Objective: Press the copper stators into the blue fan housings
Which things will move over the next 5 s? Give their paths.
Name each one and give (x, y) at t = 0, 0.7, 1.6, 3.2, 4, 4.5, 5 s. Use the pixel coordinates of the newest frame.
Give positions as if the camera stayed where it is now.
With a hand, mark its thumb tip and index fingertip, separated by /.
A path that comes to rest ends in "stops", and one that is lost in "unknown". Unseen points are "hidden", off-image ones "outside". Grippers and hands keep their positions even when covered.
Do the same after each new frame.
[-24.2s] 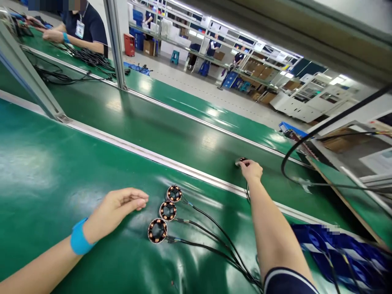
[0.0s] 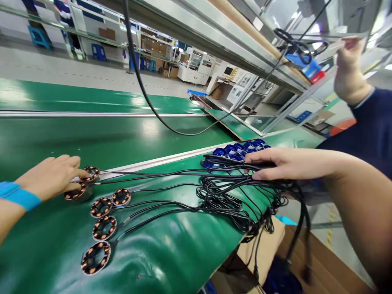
copper stator with black cable: (96, 257) (96, 257) (101, 274) outside stops
copper stator with black cable: (105, 228) (105, 228) (105, 228) (100, 273) (97, 274) stops
copper stator with black cable: (102, 207) (102, 207) (102, 207) (102, 207) (101, 233) (95, 244) (92, 250)
copper stator with black cable: (121, 197) (121, 197) (121, 197) (121, 197) (121, 197) (121, 197) (120, 210)
copper stator with black cable: (76, 192) (107, 194) stops
copper stator with black cable: (90, 174) (119, 178) stops
left hand: (86, 184)/(85, 176) (103, 212)/(97, 206) outside/(117, 285) (94, 281)/(99, 273) (100, 244)/(101, 241) (95, 255)/(95, 250) (118, 216)/(121, 216)
right hand: (232, 185)/(229, 172) (191, 210)/(184, 202) (122, 255)/(126, 260) (133, 224)/(125, 231) (113, 224)/(114, 228) (128, 208)/(118, 228) (133, 197)/(130, 210)

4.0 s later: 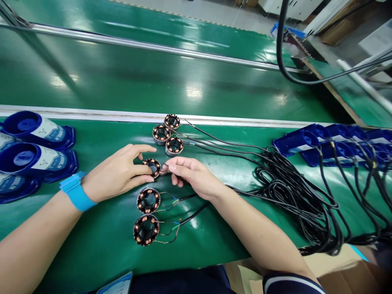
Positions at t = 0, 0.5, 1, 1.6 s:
copper stator with black cable: (152, 168) (146, 175) (144, 179) (144, 179)
copper stator with black cable: (175, 145) (175, 145) (169, 154) (165, 162)
left hand: (151, 178)/(151, 175) (148, 185)/(147, 181) (169, 160)/(169, 161) (165, 167)/(160, 172)
right hand: (167, 166)/(165, 170) (185, 156)/(169, 171) (187, 146)/(179, 158) (188, 153)/(183, 162)

